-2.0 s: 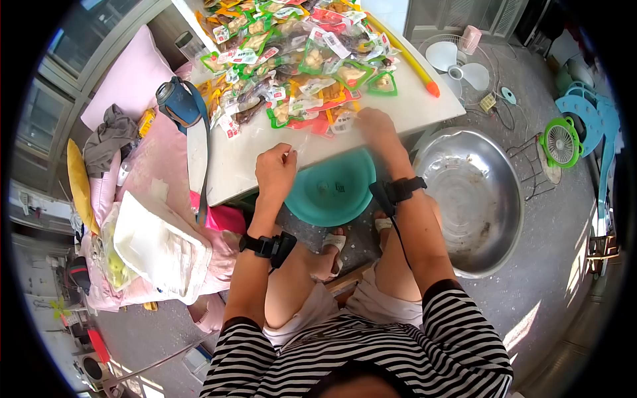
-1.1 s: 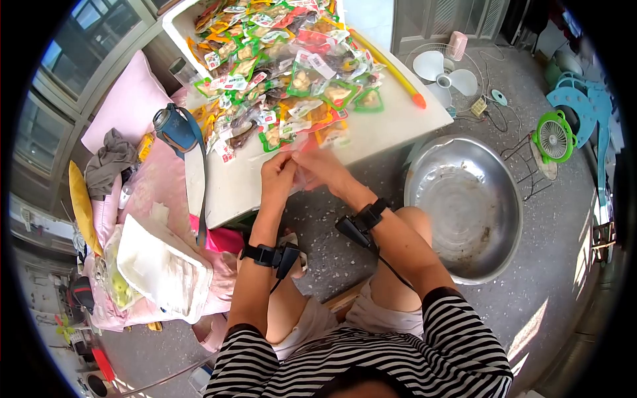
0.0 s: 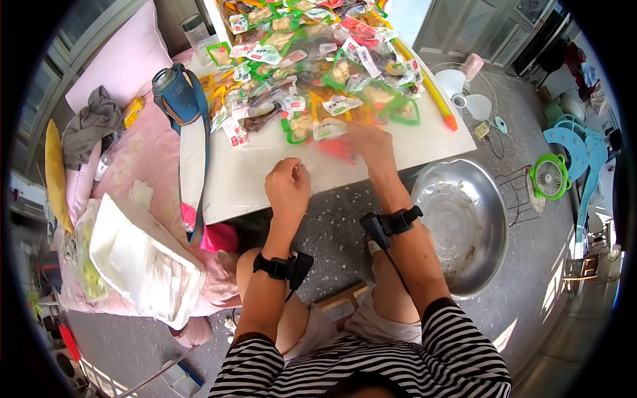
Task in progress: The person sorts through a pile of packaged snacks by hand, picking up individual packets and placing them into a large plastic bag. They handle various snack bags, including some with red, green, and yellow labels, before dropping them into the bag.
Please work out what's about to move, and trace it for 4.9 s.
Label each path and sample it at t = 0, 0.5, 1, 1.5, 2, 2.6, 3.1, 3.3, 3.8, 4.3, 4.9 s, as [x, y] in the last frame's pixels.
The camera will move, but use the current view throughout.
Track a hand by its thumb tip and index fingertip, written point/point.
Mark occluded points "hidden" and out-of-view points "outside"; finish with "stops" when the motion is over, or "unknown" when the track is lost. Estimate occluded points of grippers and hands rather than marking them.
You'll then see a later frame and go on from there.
clear plastic bag: [267, 169] [258, 176] [265, 180] [265, 183] [252, 177] [257, 178] [252, 178] [256, 177] [251, 178] [250, 178] [243, 180]
yellow snack packet: [340, 129] [351, 143] [340, 166] [274, 180] [256, 173] [260, 174] [256, 173] [258, 173] [255, 173] [253, 173] [244, 174]
yellow snack packet: hidden hidden hidden hidden [367, 139] [372, 144] [373, 135] [355, 155] [355, 146] [332, 160] [294, 171]
left hand: [298, 166]/[297, 162] [294, 167]/[293, 165] [305, 170]/[305, 163] [309, 176]/[312, 166] [302, 174]/[303, 168] [303, 174]/[304, 168] [305, 174]/[304, 171] [305, 175]/[305, 172] [298, 174]/[296, 169] [292, 172]/[292, 166] [293, 176]/[294, 166]
right hand: [350, 129]/[347, 127] [380, 139]/[377, 134] [360, 150]/[350, 146] [318, 173]/[314, 181] [370, 126]/[366, 122] [394, 143]/[396, 144] [401, 134]/[396, 132] [375, 150]/[377, 146] [373, 147]/[363, 144] [355, 158]/[343, 152] [319, 172]/[311, 163]

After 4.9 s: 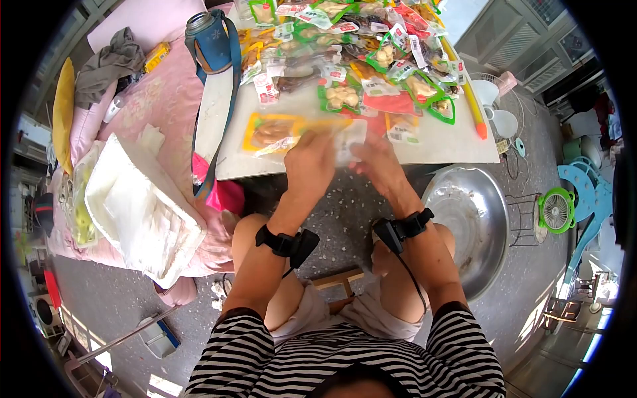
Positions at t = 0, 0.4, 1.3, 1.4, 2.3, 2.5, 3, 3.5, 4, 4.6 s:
clear plastic bag: [271, 137] [282, 134] [275, 127] [275, 127] [277, 126] [277, 126] [278, 127] [275, 129] [280, 131] [294, 128]
yellow snack packet: [273, 132] [271, 134] [277, 132] [275, 132] [274, 131] [270, 132] [258, 129] hidden hidden hidden
yellow snack packet: [326, 139] [309, 121] [290, 116] [291, 115] [288, 115] [285, 116] [278, 109] [284, 112] [292, 113] [326, 113]
yellow snack packet: [371, 84] [371, 84] [371, 84] [373, 81] [388, 142] [369, 144] [293, 137] [268, 135] [271, 138] [288, 132]
left hand: [325, 144]/[329, 134] [332, 148]/[337, 136] [331, 146]/[331, 139] [333, 148]/[332, 141] [331, 144]/[331, 142] [331, 144]/[332, 138] [328, 148]/[329, 139] [319, 144]/[321, 136] [333, 172]/[327, 150] [323, 161]/[328, 150]
right hand: [352, 146]/[345, 135] [334, 144]/[328, 140] [383, 96]/[376, 91] [377, 94]/[373, 90] [417, 141]/[407, 132] [395, 142]/[385, 133] [338, 148]/[336, 150] [325, 151]/[319, 157] [343, 124]/[353, 118] [351, 155]/[346, 139]

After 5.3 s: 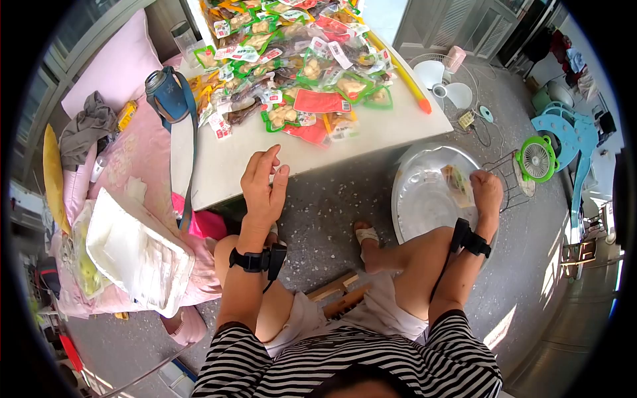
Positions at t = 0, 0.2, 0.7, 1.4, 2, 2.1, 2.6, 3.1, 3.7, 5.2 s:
clear plastic bag: [460, 185] [455, 187] [448, 188] [439, 190] stops
yellow snack packet: [458, 185] [455, 187] [448, 191] [441, 195] stops
yellow snack packet: [341, 124] [341, 124] [341, 124] [341, 124] [341, 124] [341, 124] [335, 123] [352, 126] [377, 130] [371, 128]
clear plastic bag: hidden hidden hidden [129, 239] [278, 166] [276, 167] [232, 168] [237, 171] [239, 171] [234, 177]
red snack packet: [309, 132] [309, 132] [309, 132] [309, 132] [309, 132] [309, 132] [309, 132] [309, 132] [309, 132] [294, 164]
left hand: [285, 165]/[280, 147] [286, 158]/[281, 145] [174, 174]/[170, 166] [130, 242]/[128, 245] [277, 156]/[274, 152] [272, 160]/[269, 154] [244, 170]/[244, 157] [261, 171]/[259, 162] [264, 172]/[260, 165] [261, 176]/[263, 162]
right hand: [475, 178]/[476, 175] [470, 175]/[470, 167] [291, 157]/[287, 159] [290, 165]/[287, 169] [282, 143]/[283, 151] [284, 143]/[283, 152] [318, 122]/[330, 122] [358, 125]/[360, 124] [392, 125]/[399, 122] [305, 143]/[305, 154]

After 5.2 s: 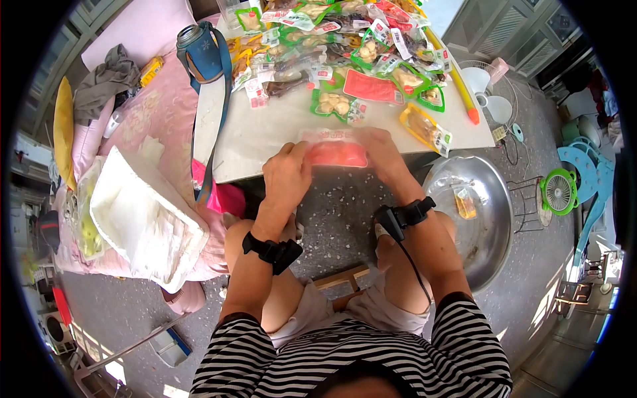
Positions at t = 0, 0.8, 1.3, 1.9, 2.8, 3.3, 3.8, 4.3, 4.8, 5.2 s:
clear plastic bag: [271, 154] [269, 144] [267, 138] [268, 139] [260, 137] [260, 140] [259, 141] [259, 142] [266, 140] [266, 129]
red snack packet: [335, 149] [275, 136] [275, 132] [270, 130] [265, 129] [253, 127] [258, 118] [264, 124] [269, 123] [280, 116]
red snack packet: [371, 88] [371, 88] [371, 88] [349, 142] [329, 145] [291, 138] [264, 145] [258, 148] [260, 147] [260, 134]
left hand: [301, 158]/[306, 143] [308, 164]/[317, 144] [300, 163]/[307, 135] [300, 162]/[299, 146] [288, 157]/[289, 142] [295, 156]/[298, 144] [300, 164]/[303, 144] [298, 164]/[301, 141] [296, 157]/[300, 138] [302, 151]/[305, 139]
right hand: [355, 130]/[353, 142] [324, 137]/[320, 125] [384, 114]/[383, 104] [371, 133]/[366, 122] [341, 136]/[340, 131] [316, 140]/[309, 129] [306, 141]/[302, 147] [299, 155]/[296, 163] [309, 154]/[309, 161] [409, 95]/[403, 100]

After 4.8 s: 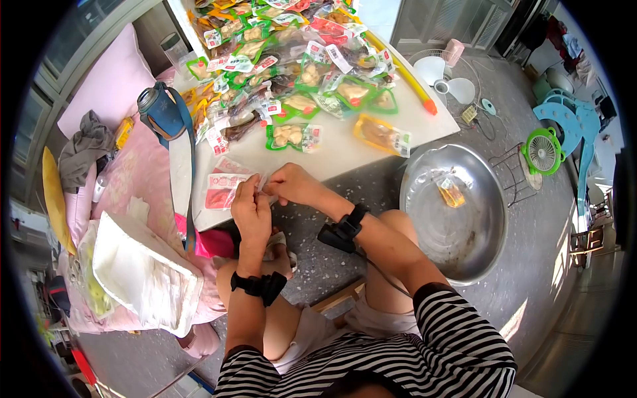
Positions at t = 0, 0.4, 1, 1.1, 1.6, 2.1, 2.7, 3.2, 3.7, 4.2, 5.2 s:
clear plastic bag: [229, 186] [230, 175] [240, 171] [240, 172] [239, 170] [238, 170] [235, 170] [235, 174] [234, 171] [242, 172] [365, 159]
red snack packet: [231, 168] [239, 160] [248, 153] [247, 154] [244, 154] [240, 155] [239, 156] hidden hidden hidden hidden
red snack packet: [227, 192] [226, 180] [233, 175] [232, 174] [230, 176] [230, 178] [227, 179] [219, 187] [217, 187] [225, 187] hidden
red snack packet: [328, 31] [328, 31] [328, 30] [327, 30] [319, 12] [302, 155] [297, 177] [242, 169] [235, 164] [240, 164] [357, 163]
left hand: [259, 195]/[259, 177] [265, 188]/[265, 177] [275, 187]/[274, 171] [276, 186]/[274, 171] [272, 187]/[272, 172] [268, 183]/[266, 176] [259, 182]/[257, 172] [264, 185]/[264, 174] [258, 187]/[257, 178] [277, 202]/[269, 185] [260, 198]/[259, 187]
right hand: [270, 190]/[272, 196] [348, 110]/[344, 117] [345, 36]/[344, 36] [339, 45]/[341, 43] [348, 22]/[355, 14] [329, 152]/[330, 151] [320, 189]/[318, 183] [275, 187]/[269, 177] [268, 197]/[260, 187] [285, 160]/[289, 158] [387, 136]/[379, 143]

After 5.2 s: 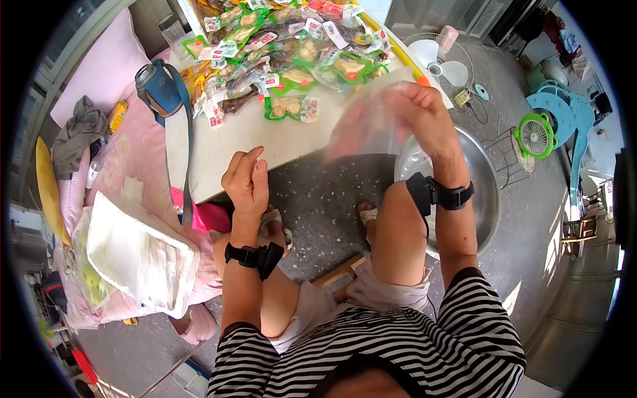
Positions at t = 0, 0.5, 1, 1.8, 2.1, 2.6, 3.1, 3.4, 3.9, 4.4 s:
clear plastic bag: [363, 124] [478, 184] [470, 188] [457, 193] stops
red snack packet: [356, 127] [480, 188] [472, 190] [459, 193] stops
clear plastic bag: hidden hidden hidden [140, 269] [199, 164] [267, 153] [274, 155] [270, 159] [241, 165] [244, 165]
left hand: [261, 159]/[260, 149] [266, 154]/[267, 151] [224, 152]/[221, 146] [132, 266]/[130, 267] [218, 156]/[217, 168] [252, 136]/[254, 150] [281, 158]/[275, 155] [282, 174]/[279, 158] [259, 164]/[258, 155] [271, 162]/[271, 158]
right hand: [387, 95]/[379, 102] [482, 183]/[479, 181] [398, 85]/[366, 68] [296, 142]/[290, 141] [286, 144]/[284, 152] [288, 136]/[290, 144] [291, 130]/[289, 127] [294, 132]/[293, 129] [306, 109]/[308, 103] [299, 115]/[309, 97]

